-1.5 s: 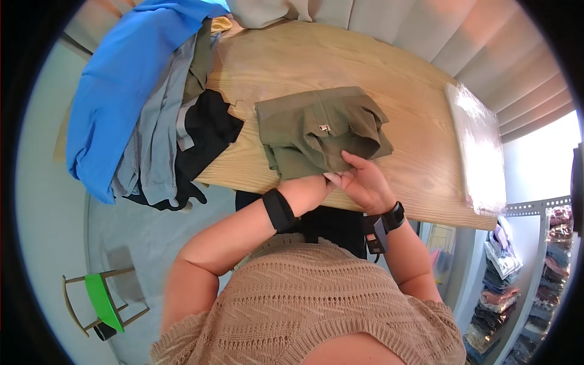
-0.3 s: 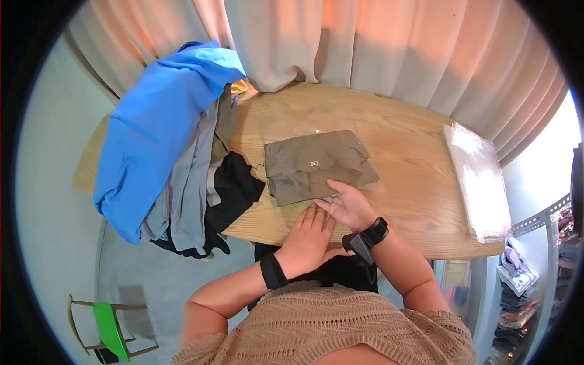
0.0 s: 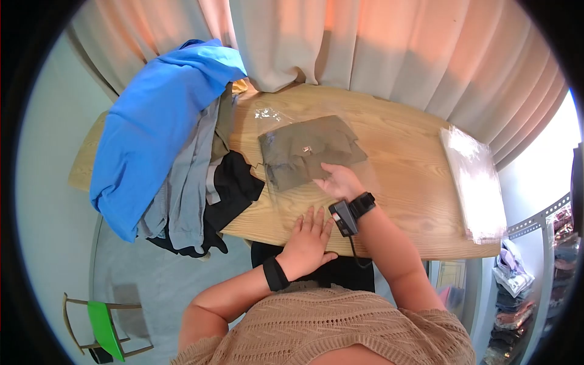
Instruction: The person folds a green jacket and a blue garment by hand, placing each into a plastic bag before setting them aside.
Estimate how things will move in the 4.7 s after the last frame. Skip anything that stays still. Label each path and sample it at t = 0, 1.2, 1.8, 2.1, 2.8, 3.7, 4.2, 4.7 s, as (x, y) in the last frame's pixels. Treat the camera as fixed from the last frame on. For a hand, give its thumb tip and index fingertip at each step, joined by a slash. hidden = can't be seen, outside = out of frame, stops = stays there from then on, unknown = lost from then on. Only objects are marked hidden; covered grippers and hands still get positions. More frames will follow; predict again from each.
folded olive green jacket: (310, 151) (313, 136) (325, 154) (333, 186) (333, 186) (334, 203) stops
clear plastic bag: (315, 169) (323, 180) (325, 199) (332, 222) (334, 214) (342, 200) (336, 198) (336, 199)
left hand: (334, 254)/(329, 221) (240, 149)/(249, 158) (272, 183)/(267, 192) (260, 217)/(263, 201) (274, 215)/(280, 223) (273, 207)/(274, 221) (324, 224)/(333, 206) (324, 226)/(333, 195)
right hand: (322, 163)/(317, 159) (395, 154)/(388, 156) (384, 185)/(381, 193) (406, 228)/(401, 223) (392, 232)/(387, 230) (356, 234)/(357, 214) (337, 222)/(341, 198) (349, 212)/(350, 189)

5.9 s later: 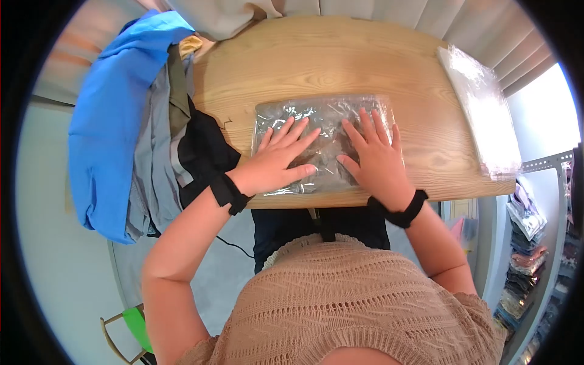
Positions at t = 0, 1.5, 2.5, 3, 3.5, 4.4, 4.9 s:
folded olive green jacket: (323, 144) (324, 141) (318, 103) (316, 82) (345, 117) stops
clear plastic bag: (325, 143) (326, 141) (321, 102) (319, 81) (346, 117) stops
left hand: (313, 173)/(317, 134) (276, 177)/(287, 154) (233, 79)/(237, 94) (257, 108)/(256, 96) (278, 121)/(278, 131) (279, 79)/(277, 88) (278, 83)/(276, 93)
right hand: (345, 152)/(349, 122) (392, 167)/(390, 139) (392, 122)/(389, 102) (382, 115)/(380, 107) (416, 134)/(410, 131) (415, 138)/(416, 132) (420, 152)/(409, 146)

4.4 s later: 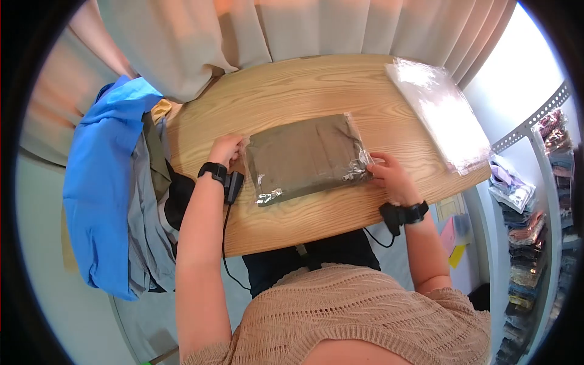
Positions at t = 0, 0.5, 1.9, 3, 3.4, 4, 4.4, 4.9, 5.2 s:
folded olive green jacket: (306, 158) (306, 159) (333, 82) (342, 63) stops
clear plastic bag: (307, 158) (308, 159) (335, 82) (342, 63) stops
bright blue garment: (100, 173) (100, 173) (100, 173) (100, 173) (100, 173) (100, 173) (109, 189) (92, 192) (126, 200)
left hand: (241, 134)/(241, 143) (242, 138)/(241, 148) (234, 132)/(239, 146) (220, 132)/(224, 138) (102, 265)/(103, 252) (130, 300)/(138, 291) (113, 302)/(113, 292) (55, 287)/(49, 268) (165, 235)/(163, 211)
right hand: (371, 162)/(373, 155) (376, 174)/(366, 171) (355, 90)/(354, 91) (350, 108)/(350, 103) (350, 109)/(347, 105) (352, 109)/(348, 105) (352, 110)/(348, 106) (331, 108)/(314, 105) (190, 207)/(172, 239)

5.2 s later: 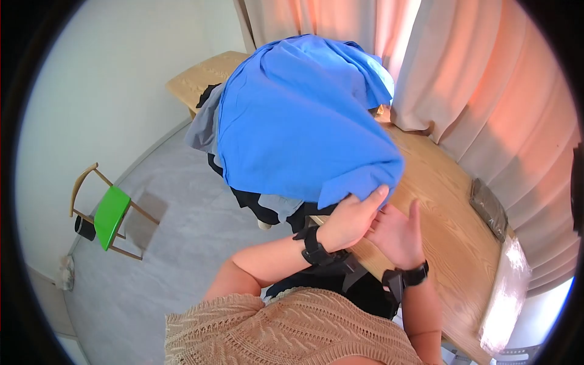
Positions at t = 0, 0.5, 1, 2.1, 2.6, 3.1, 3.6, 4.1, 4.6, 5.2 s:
bright blue garment: (306, 123) (300, 126) (404, 156) (432, 239) (422, 242) (391, 239) (456, 165) (435, 214) (407, 240) (419, 242)
left hand: (380, 190)/(382, 176) (258, 172)/(279, 179) (279, 185)/(282, 173) (375, 176)/(373, 158) (356, 123)/(356, 123) (320, 31)/(319, 25) (344, 11)/(336, 11) (258, 71)/(268, 67) (257, 157)/(264, 155) (435, 217)/(410, 215)
right hand: (409, 198)/(372, 195) (377, 182)/(368, 168) (529, 238)/(535, 222) (458, 339)/(467, 337) (414, 333)/(420, 335) (483, 364)/(487, 356) unknown

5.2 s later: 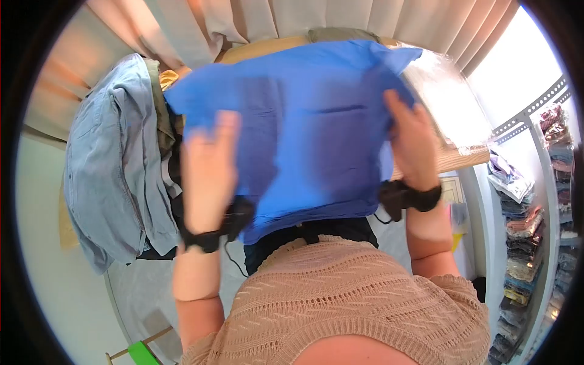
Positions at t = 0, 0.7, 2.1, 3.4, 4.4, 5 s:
bright blue garment: (301, 132) (289, 121) (290, 118) (295, 14) outside (319, 158)
left hand: (232, 126)/(220, 147) (297, 144)/(290, 146) (292, 133)/(298, 142) unknown
right hand: (390, 116)/(385, 94) (304, 139)/(309, 139) (306, 160)/(296, 137) unknown

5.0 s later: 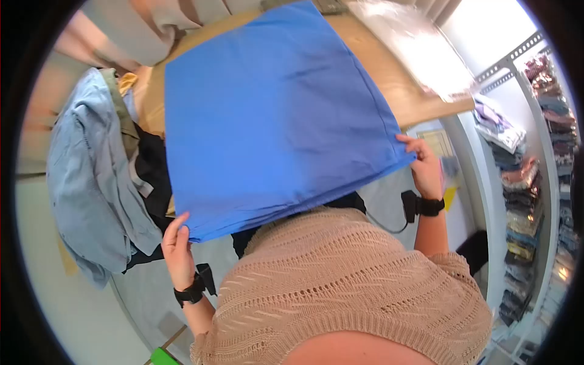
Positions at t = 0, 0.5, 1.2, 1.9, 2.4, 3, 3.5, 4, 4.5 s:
bright blue garment: (278, 123) (269, 116) (261, 101) (270, 113) (252, 64) (262, 106) stops
left hand: (187, 228)/(176, 208) (164, 229)/(163, 217) (126, 114)/(137, 109) (178, 104)/(171, 101) (140, 62)/(140, 57) (154, 187)/(160, 165) (198, 181)/(196, 165) (172, 165)/(170, 162) (167, 138)/(174, 132)
right hand: (403, 157)/(403, 149) (423, 133)/(418, 124) (395, 18)/(383, 17) (337, 41)/(339, 42) outside (400, 113)/(386, 100) (356, 118)/(353, 101) (277, 151)/(268, 129) (281, 152)/(272, 130)

